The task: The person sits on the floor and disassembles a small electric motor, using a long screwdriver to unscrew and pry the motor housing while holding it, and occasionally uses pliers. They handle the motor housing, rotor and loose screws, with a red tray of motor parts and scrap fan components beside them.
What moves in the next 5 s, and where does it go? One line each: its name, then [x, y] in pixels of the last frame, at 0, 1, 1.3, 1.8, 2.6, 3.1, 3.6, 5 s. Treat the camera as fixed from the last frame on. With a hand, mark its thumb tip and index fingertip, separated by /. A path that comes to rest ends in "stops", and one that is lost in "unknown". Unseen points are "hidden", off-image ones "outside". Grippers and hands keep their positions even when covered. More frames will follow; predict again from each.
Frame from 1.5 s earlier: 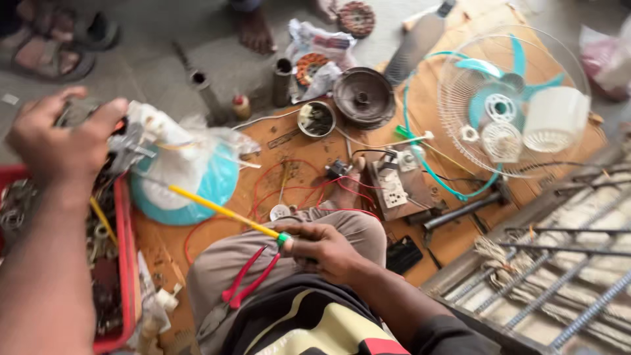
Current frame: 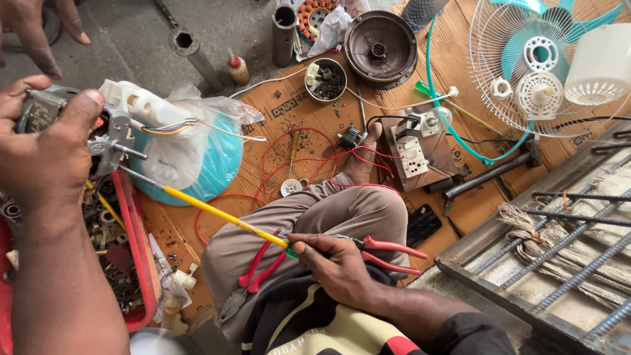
metal electric fan motor: [77, 128] [105, 132] [97, 114] [102, 108] [103, 103] [101, 106] [98, 108] hidden
long yellow screwdriver with green handle: [227, 217] [252, 202] [308, 142] [258, 164] [236, 169] [226, 177] [235, 182] [236, 182]
left hand: [93, 102]/[55, 86] [114, 91]/[61, 70] [160, 107]/[72, 77] [165, 90]/[72, 71] [144, 93]/[67, 74] unknown
right hand: [299, 248]/[289, 238] [325, 220]/[312, 210] [389, 181]/[380, 167] [341, 187]/[327, 176] [319, 204]/[313, 191] [307, 225]/[302, 210] [321, 208]/[307, 195] [324, 277]/[308, 261]

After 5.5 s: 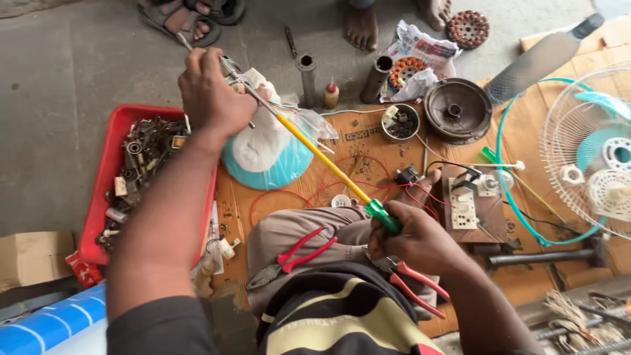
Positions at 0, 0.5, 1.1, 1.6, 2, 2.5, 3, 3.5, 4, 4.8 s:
metal electric fan motor: [229, 79] [241, 72] [233, 59] [235, 55] [243, 56] [242, 59] [236, 67] [229, 75] [190, 129] [183, 135]
long yellow screwdriver with green handle: [325, 160] [366, 204] [282, 142] stops
large pliers with orange-red handles: [404, 278] [404, 278] [404, 278] [404, 278] [404, 278] [404, 278] [411, 267] [442, 239] [318, 118] [297, 120]
teal and white fan base in plastic wrap: [268, 148] [268, 148] [268, 148] [268, 148] [268, 148] [268, 148] [268, 148] [268, 148] [287, 147] [281, 151]
left hand: [265, 89]/[218, 42] [263, 52]/[230, 43] [191, 52]/[184, 56] [183, 98]/[186, 99] [192, 100]/[206, 118] [183, 96]/[189, 96] unknown
right hand: [382, 248]/[373, 226] [390, 244]/[395, 231] [276, 34]/[277, 23] [271, 23]/[275, 4] [277, 20]/[297, 15] [362, 118]/[364, 113] [433, 287]/[449, 289] [462, 270]/[458, 268] [328, 131]/[316, 125] [306, 135]/[287, 151]

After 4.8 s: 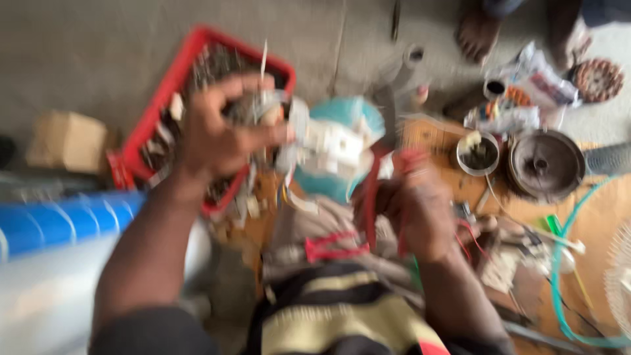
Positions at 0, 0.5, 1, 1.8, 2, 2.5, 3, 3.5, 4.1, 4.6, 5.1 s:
metal electric fan motor: [261, 120] [271, 108] [276, 107] [323, 110] [328, 112] [314, 112] [322, 107] [323, 103] [326, 91] stops
large pliers with orange-red handles: [394, 158] [376, 185] [435, 185] [407, 244] [417, 302] [405, 302] stops
teal and white fan base in plastic wrap: [335, 148] [334, 150] [348, 142] [319, 164] stops
left hand: [292, 132]/[278, 86] [289, 97]/[278, 74] [285, 78]/[268, 62] [350, 109]/[328, 79] [355, 105]/[319, 78] [261, 132]/[260, 125] [250, 134]/[251, 137] [256, 136]/[262, 150] [339, 120]/[322, 52] [342, 119]/[311, 56] [352, 114]/[314, 63]
right hand: [393, 172]/[358, 173] [412, 192]/[366, 185] [393, 178]/[354, 177] [405, 262]/[402, 251] [416, 313]/[412, 305] [371, 100]/[376, 75] [379, 92]/[400, 85] [377, 83]/[397, 83] [437, 321]/[451, 321] [416, 249]/[424, 244] [366, 102]/[366, 95]

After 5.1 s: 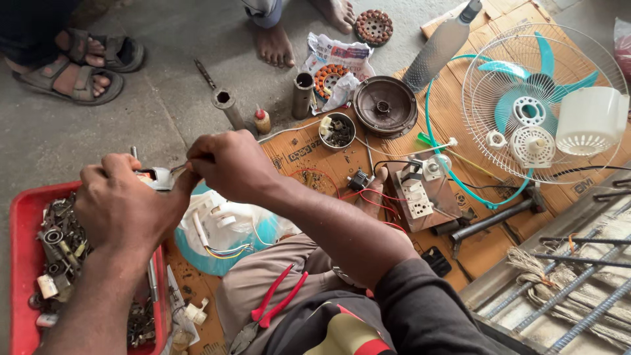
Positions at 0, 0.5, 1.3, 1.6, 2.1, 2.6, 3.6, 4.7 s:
metal electric fan motor: [148, 181] [145, 204] [129, 224] [75, 286] [96, 304] [104, 291] [113, 294] [199, 203]
large pliers with orange-red handles: [353, 281] [353, 281] [363, 247] [307, 203] [192, 246] [172, 321] [216, 249] hidden
teal and white fan base in plastic wrap: [227, 229] [227, 229] [229, 219] [212, 183] [219, 168] [227, 172] [240, 168] [237, 221]
left hand: [193, 179]/[123, 163] [140, 162]/[109, 160] [121, 179]/[122, 192] [37, 264]/[48, 264] [57, 292]/[64, 285] [67, 281]/[74, 273] [75, 271]/[86, 268] [208, 226]/[200, 164]
right hand: [189, 165]/[187, 159] [364, 261]/[377, 253] [388, 273]/[382, 245] [325, 235]/[298, 201] [241, 273]/[215, 275] [189, 276]/[189, 304] [249, 268]/[255, 294] [247, 176]/[237, 154]

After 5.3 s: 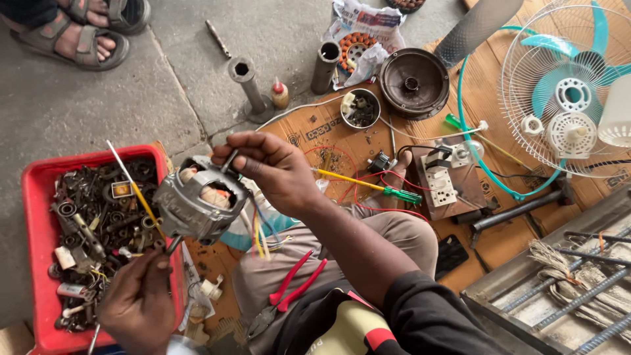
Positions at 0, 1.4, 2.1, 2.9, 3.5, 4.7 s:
metal electric fan motor: [200, 201] [210, 185] [218, 180] [210, 180] [212, 186] [223, 213]
left hand: [163, 257]/[156, 249] [145, 243]/[144, 233] [152, 227]/[171, 247] [155, 254]/[158, 252] [144, 241]/[162, 246] [216, 170]/[213, 177]
right hand: [241, 160]/[231, 140] [257, 162]/[251, 153] [252, 149]/[263, 151] [257, 135]/[255, 113] [260, 154]/[276, 141] [271, 202]/[252, 179]

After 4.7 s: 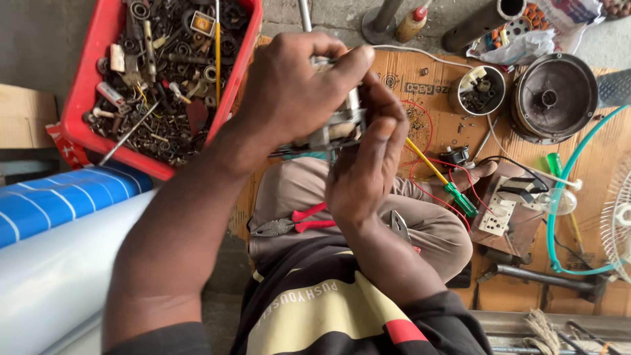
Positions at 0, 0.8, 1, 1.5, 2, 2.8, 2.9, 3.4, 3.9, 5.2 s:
metal electric fan motor: [333, 110] [348, 101] [361, 83] [340, 78] [344, 73] [333, 66] [327, 61] [315, 60] [296, 64] [298, 69]
large pliers with orange-red handles: [404, 235] [404, 235] [404, 235] [404, 235] [404, 235] [404, 235] [404, 235] [404, 235] [404, 235] [461, 198]
left hand: [365, 58]/[342, 65] [368, 45]/[334, 70] [350, 47]/[335, 77] [235, 95]/[228, 87] [232, 104]/[233, 101] [256, 131]/[273, 141] [274, 138]/[294, 147] [293, 152]/[308, 160] [335, 161]/[338, 156] [318, 35]/[287, 30]
right hand: [399, 130]/[386, 93] [432, 105]/[379, 82] [479, 38]/[406, 54] [430, 77]/[432, 68] [423, 64]/[454, 13] [397, 21]/[401, 14] [384, 9]/[381, 7] [451, 26]/[447, 6] [442, 300]/[421, 281] [464, 262]/[474, 241]

